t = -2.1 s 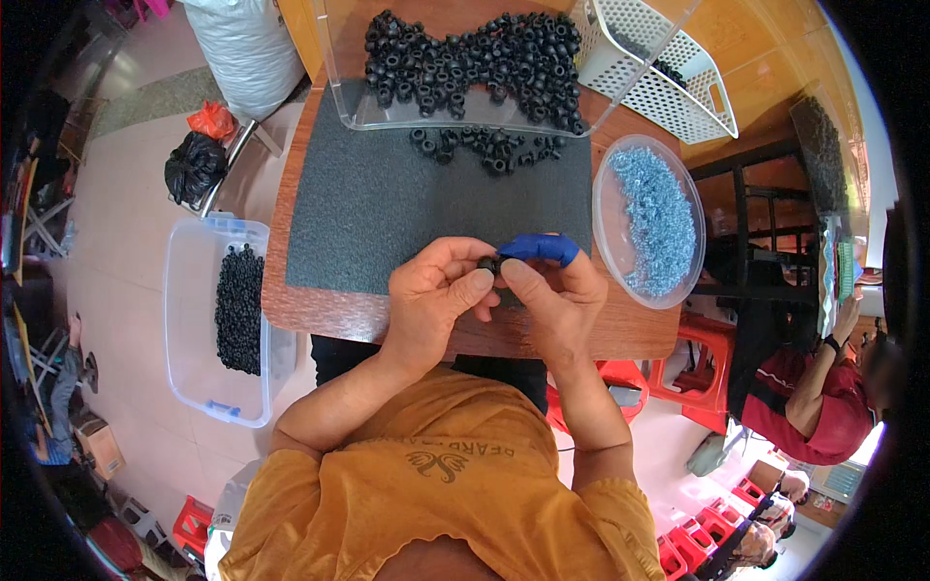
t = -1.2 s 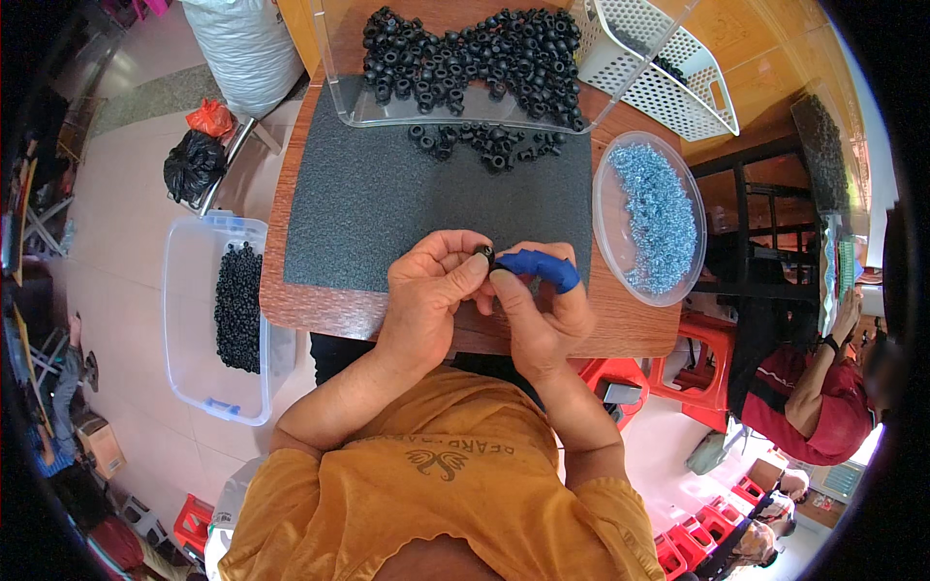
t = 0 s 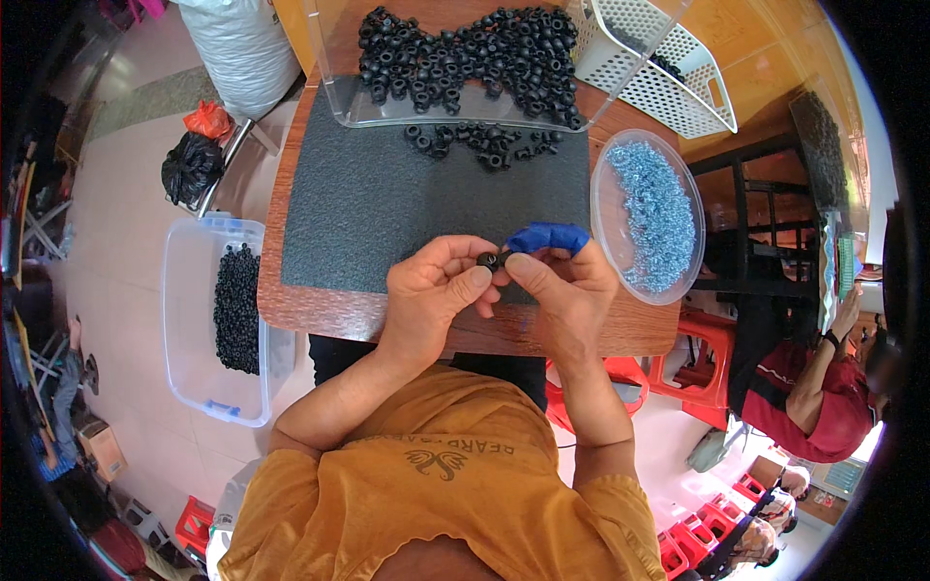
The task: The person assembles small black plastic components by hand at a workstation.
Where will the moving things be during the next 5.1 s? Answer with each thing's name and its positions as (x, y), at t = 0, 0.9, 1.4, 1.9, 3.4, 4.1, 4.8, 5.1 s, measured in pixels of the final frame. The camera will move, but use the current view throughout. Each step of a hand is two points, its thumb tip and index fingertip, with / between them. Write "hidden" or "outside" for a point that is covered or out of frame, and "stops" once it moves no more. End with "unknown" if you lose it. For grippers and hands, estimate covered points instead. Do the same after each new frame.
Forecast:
left hand: (486, 268)/(493, 247) (487, 274)/(493, 258) (483, 269)/(494, 258) (484, 266)/(494, 263) (478, 260)/(488, 266) (480, 266)/(482, 256) (477, 270)/(482, 258) (477, 271)/(478, 248)
right hand: (517, 260)/(527, 240) (506, 271)/(516, 259) (510, 269)/(521, 257) (508, 275)/(518, 262) (487, 277)/(497, 244) (491, 282)/(502, 252) (488, 285)/(509, 276) (490, 290)/(509, 288)

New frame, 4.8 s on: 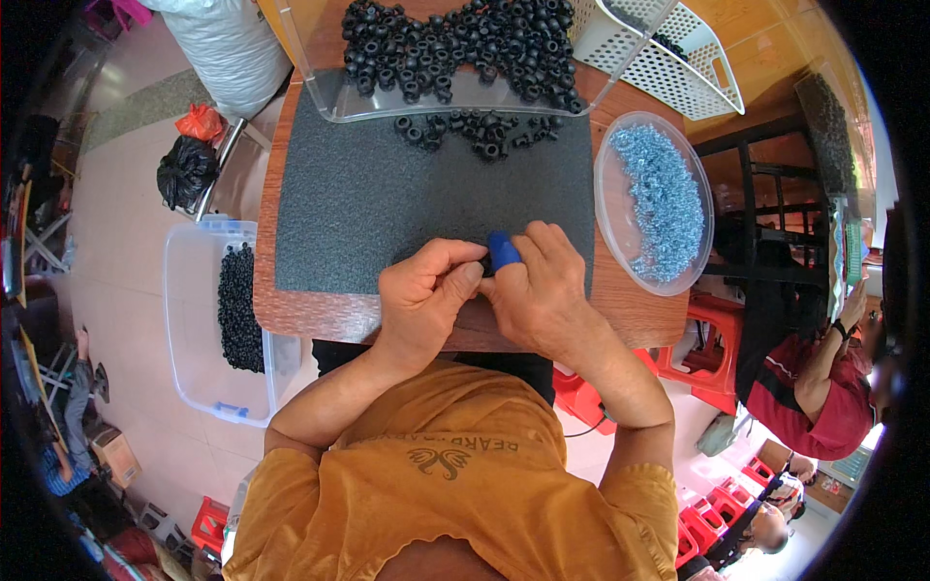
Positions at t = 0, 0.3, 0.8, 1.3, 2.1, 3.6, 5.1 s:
left hand: (476, 267)/(481, 254) (476, 268)/(476, 244) (469, 251)/(476, 231) (473, 253)/(485, 268) (448, 234)/(454, 222) (430, 117)/(433, 114) (399, 180)/(394, 163)
right hand: (488, 282)/(510, 273) (490, 287)/(510, 285) (486, 282)/(505, 279) (480, 267)/(510, 275) (495, 244)/(524, 247) (676, 206)/(692, 225) (632, 215)/(637, 212)

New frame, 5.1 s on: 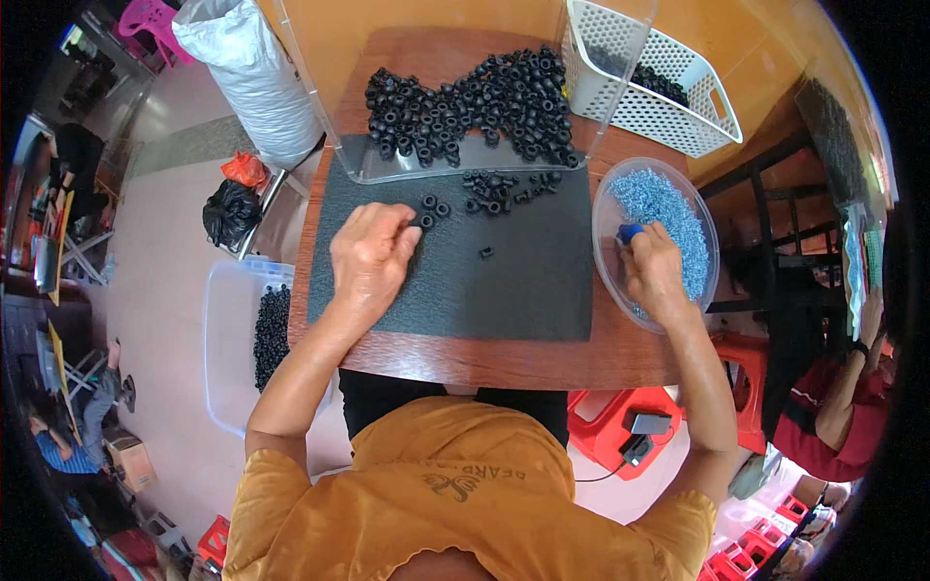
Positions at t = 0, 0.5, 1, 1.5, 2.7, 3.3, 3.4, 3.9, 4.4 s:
round black plastic housing: (426, 222) (426, 230) (467, 274) (485, 290) (483, 325) (461, 299) (458, 294) (476, 293) (472, 292)
small black plastic plunger: (485, 251) (485, 251) (485, 251) (485, 251) (485, 251) (484, 249) (485, 257) (480, 297) (481, 308)
left hand: (414, 233)/(408, 219) (428, 235)/(426, 223) (459, 273)/(468, 260) (477, 284)/(487, 274) (480, 320)/(488, 307) (450, 295)/(465, 285) (450, 290)/(465, 281) (464, 287)/(480, 278) (468, 294)/(474, 277)
right hand: (634, 257)/(638, 254) (568, 275)/(576, 261) (542, 284)/(546, 273) (510, 301)/(520, 273) (505, 315)/(512, 277) (498, 266)/(502, 259) (496, 272)/(504, 259) (487, 310)/(495, 292) (483, 313)/(494, 297)

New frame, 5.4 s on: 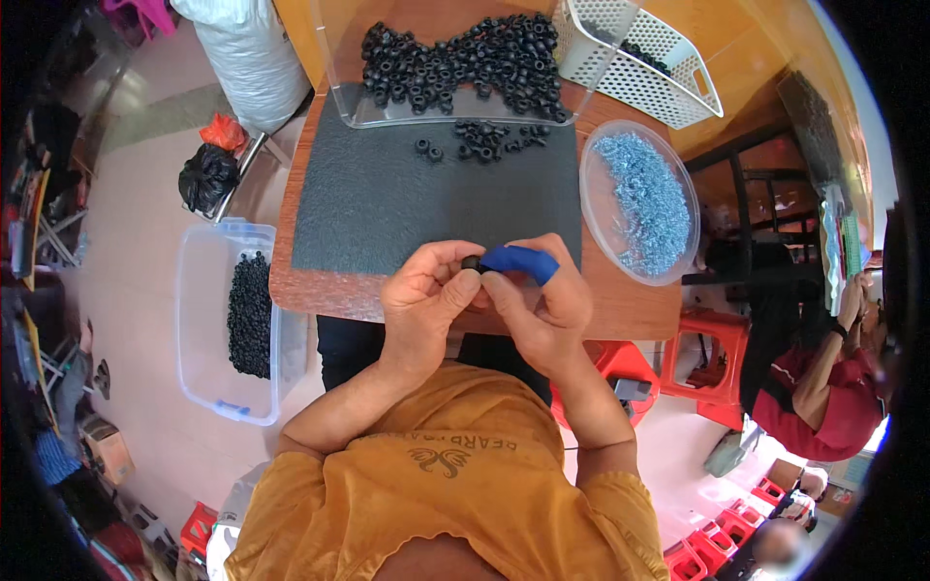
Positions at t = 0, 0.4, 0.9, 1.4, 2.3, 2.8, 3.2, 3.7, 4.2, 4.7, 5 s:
round black plastic housing: (472, 263) (481, 294) (472, 305) (465, 292) (467, 276) (469, 265) (477, 265) (479, 271) (476, 269) (479, 266) (486, 262)
small black plastic plunger: (482, 267) (494, 301) (488, 312) (484, 298) (478, 276) hidden hidden hidden hidden hidden hidden
left hand: (476, 273)/(478, 249) (482, 297)/(487, 273) (473, 305)/(475, 284) (477, 307)/(468, 276) (470, 287)/(471, 262) (463, 272)/(476, 251) (472, 269)/(482, 250) (477, 277)/(484, 257) (474, 276)/(481, 256) (474, 268)/(484, 253) (480, 268)/(488, 260)
right hand: (488, 283)/(503, 263) (504, 307)/(515, 292) (517, 312)/(517, 301) (489, 303)/(495, 291) (487, 283)/(493, 270) (494, 258)/(498, 243) (502, 255)/(504, 243) (500, 258)/(504, 249) stops

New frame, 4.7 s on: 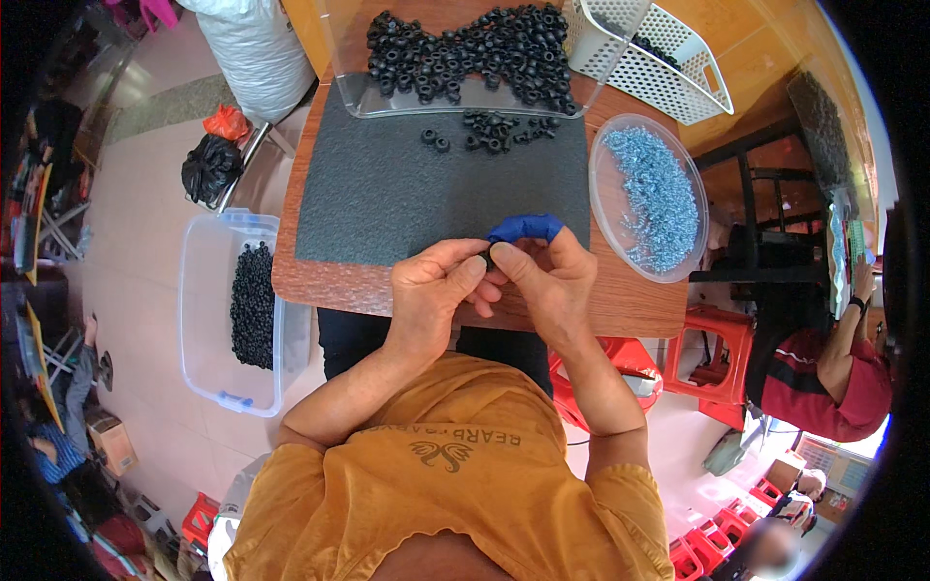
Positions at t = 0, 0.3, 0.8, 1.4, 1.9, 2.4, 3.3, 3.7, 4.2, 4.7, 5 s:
left hand: (482, 260)/(492, 245) (488, 261)/(496, 252) (485, 258)/(493, 258) (487, 253)/(494, 250) (479, 249)/(492, 250) (482, 261)/(498, 265) (483, 257)/(495, 256) stops
right hand: (503, 248)/(506, 239) (506, 253)/(510, 245) (508, 272)/(520, 247) (487, 280)/(505, 254) (490, 280)/(518, 273) (494, 282)/(514, 276) (506, 272)/(506, 242) (512, 268)/(520, 263) (503, 280)/(513, 264) (502, 285)/(513, 272) (505, 281)/(519, 274)

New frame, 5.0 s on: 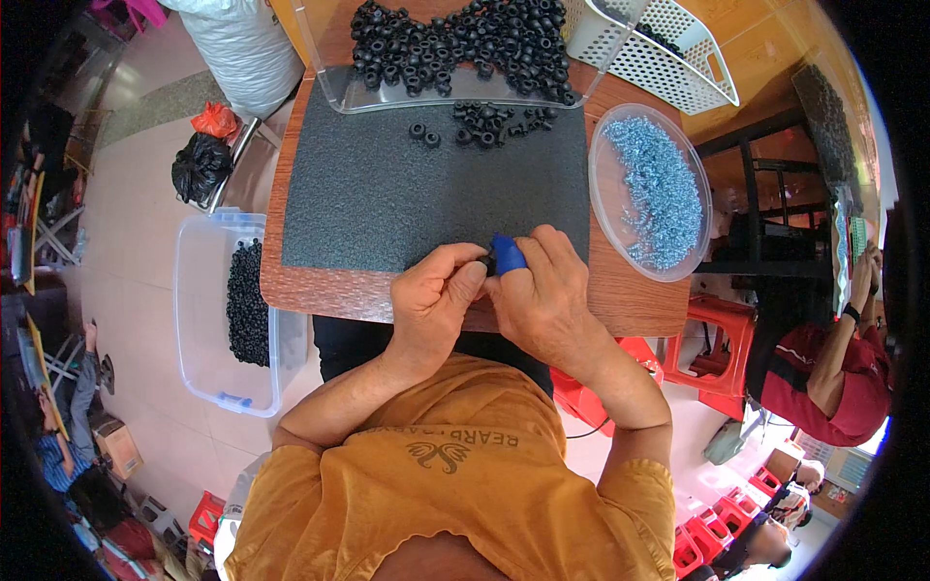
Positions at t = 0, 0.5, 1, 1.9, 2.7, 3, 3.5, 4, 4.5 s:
round black plastic housing: (488, 263) (487, 267) (481, 255) hidden outside (687, 66) (635, 209) (635, 209) (619, 205)
round black plastic housing: hidden hidden hidden (464, 136) hidden hidden (474, 183) (491, 235) (494, 241)
left hand: (481, 267)/(483, 259) (480, 265)/(483, 270) (467, 245)/(471, 257) (472, 241)/(481, 267) (419, 153)/(437, 129) (463, 152)/(470, 133) (459, 178)/(469, 171) (479, 228)/(487, 219) (484, 236)/(490, 227)
right hand: (500, 283)/(515, 276) (494, 293)/(511, 291) (480, 274)/(507, 275) (483, 276)/(508, 273) (673, 15)/(698, 25) (638, 93)/(657, 101) (647, 211)/(665, 216) (623, 224)/(634, 221) (607, 223)/(613, 219)

